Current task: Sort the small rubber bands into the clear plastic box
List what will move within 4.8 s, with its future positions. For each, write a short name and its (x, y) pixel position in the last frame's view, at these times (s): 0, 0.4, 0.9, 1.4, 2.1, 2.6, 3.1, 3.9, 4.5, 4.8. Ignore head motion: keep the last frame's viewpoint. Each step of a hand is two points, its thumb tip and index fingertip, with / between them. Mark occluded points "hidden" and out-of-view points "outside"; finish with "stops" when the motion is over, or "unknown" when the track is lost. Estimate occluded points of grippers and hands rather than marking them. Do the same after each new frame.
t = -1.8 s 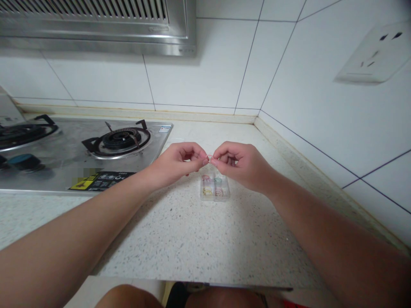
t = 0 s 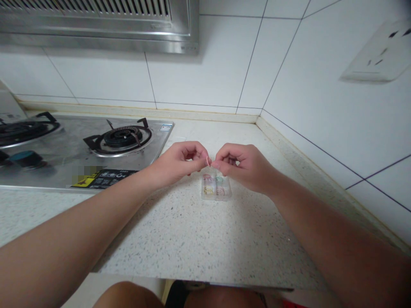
right hand: (212, 168)/(217, 169) (213, 163)/(217, 169) (213, 162)/(216, 169) (214, 167)/(214, 159) (214, 168)/(210, 156) (214, 166)/(212, 157) (215, 163)/(214, 160) (215, 165)/(214, 155) (216, 161)/(216, 158) (216, 161)/(216, 158)

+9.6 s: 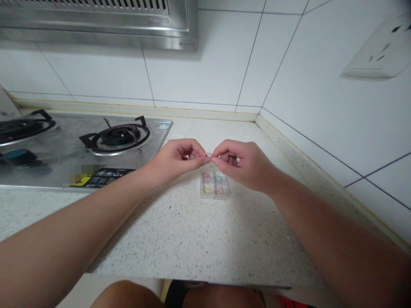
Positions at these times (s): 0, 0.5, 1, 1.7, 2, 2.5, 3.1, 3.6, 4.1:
pale pink rubber band: (209, 157) (209, 158) (208, 177) hidden hidden hidden hidden hidden hidden
pale yellow rubber band: hidden hidden hidden hidden hidden hidden hidden (196, 161) (207, 166)
left hand: (210, 160)/(205, 161) (210, 163)/(206, 162) (200, 147)/(199, 156) (184, 143)/(182, 147) (168, 146)/(168, 148) (160, 160)/(159, 159) (164, 160)/(159, 160) (193, 156)/(189, 158) (209, 161)/(204, 162)
right hand: (213, 161)/(215, 163) (213, 162)/(215, 164) (211, 176)/(215, 177) (233, 151)/(230, 151) (241, 153)/(239, 151) (241, 156)/(241, 152) (241, 153)/(241, 150) (236, 154)/(235, 151) (235, 154)/(235, 151)

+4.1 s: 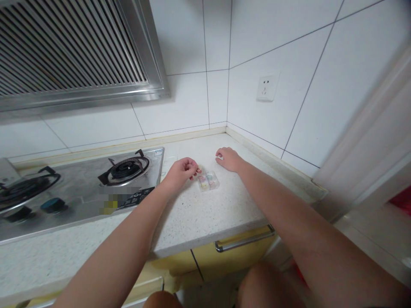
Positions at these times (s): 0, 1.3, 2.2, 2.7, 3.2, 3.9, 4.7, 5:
pale yellow rubber band: (200, 170) (200, 150) (202, 160) (203, 159) (204, 160) (202, 160) stops
left hand: (200, 166)/(197, 169) (198, 150)/(199, 154) (203, 157)/(201, 164) (203, 158)/(203, 161) stops
right hand: (217, 159)/(217, 157) (201, 153)/(200, 156) (203, 158)/(203, 161) (203, 158)/(204, 160) (205, 159)/(207, 159) (207, 156)/(209, 160) (206, 163)/(207, 165) (201, 166)/(203, 168)

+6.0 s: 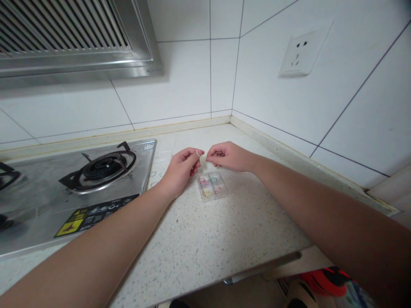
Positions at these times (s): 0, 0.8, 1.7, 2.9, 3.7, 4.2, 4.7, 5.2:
pale yellow rubber band: (199, 154) (199, 155) (206, 155) stops
left hand: (204, 151)/(203, 156) (204, 152)/(203, 157) (206, 154)/(204, 159) (207, 156)/(207, 161) stops

